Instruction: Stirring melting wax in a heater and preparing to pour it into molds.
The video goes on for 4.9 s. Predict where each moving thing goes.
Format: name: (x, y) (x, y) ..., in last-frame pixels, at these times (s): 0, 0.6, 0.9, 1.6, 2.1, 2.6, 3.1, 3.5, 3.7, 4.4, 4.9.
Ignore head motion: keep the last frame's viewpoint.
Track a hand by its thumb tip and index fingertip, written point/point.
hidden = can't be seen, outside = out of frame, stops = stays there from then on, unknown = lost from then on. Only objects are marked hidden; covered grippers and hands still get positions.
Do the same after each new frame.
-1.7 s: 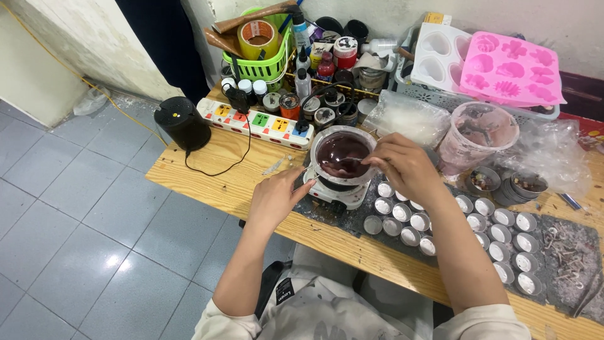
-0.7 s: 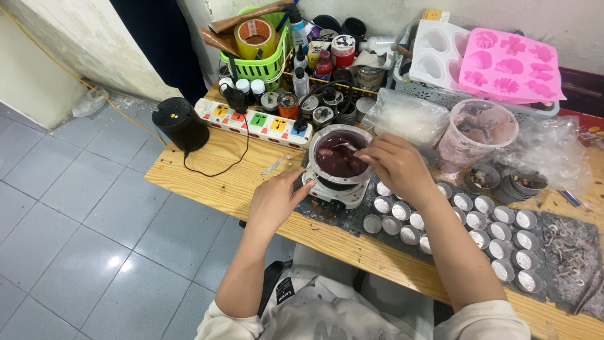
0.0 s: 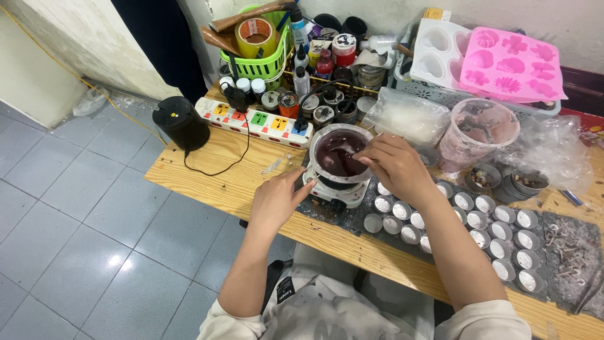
metal spoon: (350, 154) (351, 151) (361, 154) (365, 148) (359, 157) (350, 154) (357, 146) (362, 155) (357, 147) (354, 146) (369, 142)
right hand: (362, 161)/(360, 157) (363, 160)/(360, 155) (376, 155)/(376, 152) (378, 150)/(376, 148) (376, 153)/(372, 153) (366, 159)/(362, 156) (368, 157)/(366, 153) (376, 153)/(374, 152) (368, 155)/(367, 153) (366, 155)/(364, 152) (392, 134)/(384, 138)

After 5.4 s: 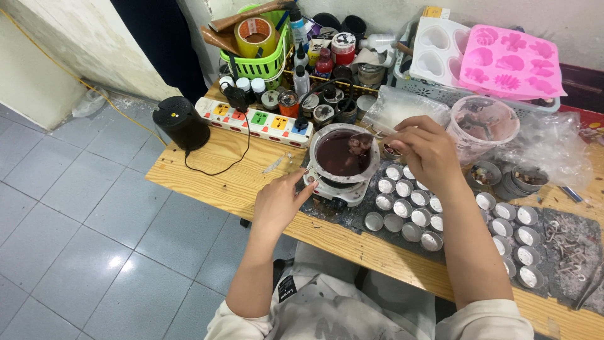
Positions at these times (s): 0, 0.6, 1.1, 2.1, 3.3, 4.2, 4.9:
metal spoon: (377, 139) (369, 147) (368, 143) (371, 145) (357, 142) (370, 145) (377, 142)
right hand: (391, 143)/(388, 138) (380, 160)/(378, 152) (379, 163)/(378, 154) (381, 135)/(375, 143) (370, 156)/(367, 149) (377, 158)/(377, 149) (386, 143)/(386, 140)

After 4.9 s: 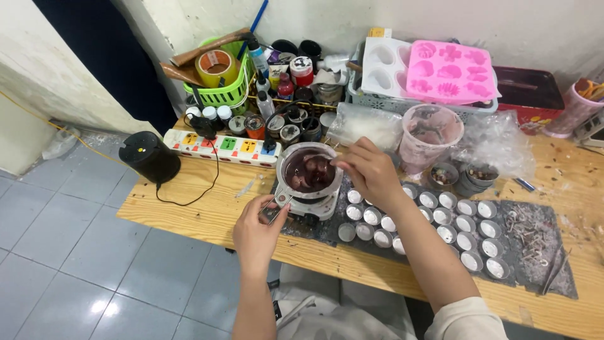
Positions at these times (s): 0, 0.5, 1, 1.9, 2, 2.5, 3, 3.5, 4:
metal spoon: (329, 163) (320, 164) (328, 158) (332, 172) (331, 168) (339, 161) (324, 166) (314, 176) (306, 161)
right hand: (337, 164)/(337, 161) (331, 169)/(331, 165) (336, 172)/(337, 167) (345, 195)/(338, 185) (343, 178)/(347, 176) (361, 143)/(349, 152) (332, 176)/(333, 171) (322, 169)/(322, 170) (317, 169)/(318, 164)

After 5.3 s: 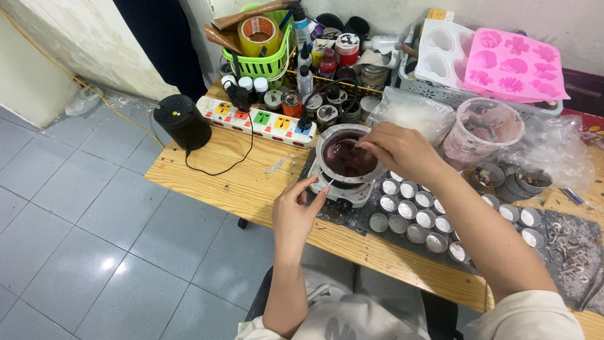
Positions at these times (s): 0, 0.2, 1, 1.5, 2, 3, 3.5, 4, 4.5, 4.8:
metal spoon: (356, 144) (359, 154) (365, 142) (370, 147) (368, 146) (357, 141) (338, 150) (359, 144) (376, 146) (382, 156)
right hand: (364, 147)/(364, 144) (369, 149)/(365, 152) (393, 149)/(369, 141) (383, 145)/(380, 141) (388, 154)/(374, 147) (353, 119)/(360, 125) (341, 144)/(337, 141) (379, 148)/(365, 144) (393, 150)/(385, 145) (390, 144)/(386, 152)

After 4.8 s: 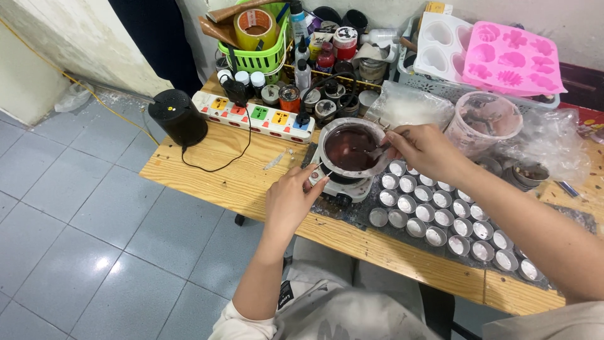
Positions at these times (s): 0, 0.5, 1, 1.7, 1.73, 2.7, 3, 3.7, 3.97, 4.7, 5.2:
metal spoon: (380, 149) (376, 140) (374, 147) (385, 168) (388, 167) (390, 168) (390, 168) (373, 144) (367, 134) (362, 117) (360, 121)
metal tweezers: hidden (599, 290) (599, 290) (599, 290) (599, 290) outside (593, 219) (445, 161) (419, 148) (397, 123) (376, 139)
left hand: (326, 181)/(315, 167) (326, 183)/(315, 163) (324, 180)/(304, 152) (370, 169)/(372, 160) (370, 169)/(372, 159) (361, 182)/(374, 164) (369, 175)/(380, 162) (372, 167)/(376, 157) (373, 120)/(366, 113) (369, 98)/(360, 97) (365, 104)/(356, 101)
right hand: (389, 138)/(385, 145) (396, 160)/(386, 149) (386, 160)/(382, 151) (412, 180)/(418, 164) (429, 183)/(436, 166) (586, 272)/outside (569, 230)/(583, 222) (439, 179)/(444, 168) (430, 161)/(434, 150) (416, 135)/(403, 123) (399, 155)/(387, 143)

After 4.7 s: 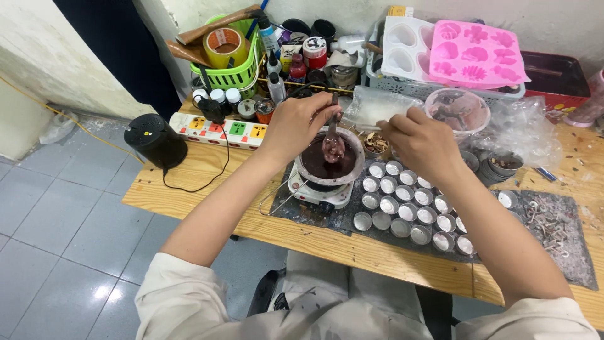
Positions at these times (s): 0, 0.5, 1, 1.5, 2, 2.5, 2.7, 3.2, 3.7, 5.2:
metal spoon: (332, 127) (331, 131) (326, 137) (316, 139) (306, 141) (297, 144) (297, 144) (294, 149) stops
metal tweezers: (371, 128) (354, 145) (349, 146) (353, 152) (352, 142) (360, 144) (375, 138) (358, 151) stops
left hand: (339, 108)/(331, 107) (336, 113)/(327, 111) (334, 117)/(327, 111) (336, 137)/(334, 129) (330, 148)/(328, 141) (306, 133)/(297, 129) (294, 138)/(283, 144) (284, 172)/(277, 166) (283, 212)/(286, 216) (326, 213)/(310, 216)
right hand: (391, 138)/(377, 127) (379, 158)/(365, 147) (377, 156)/(362, 143) (358, 155)/(363, 144) (360, 149)/(360, 140) (369, 149)/(369, 142) (378, 147)/(380, 138) (365, 147)/(369, 139) (363, 147)/(361, 139) (368, 152)/(365, 143)

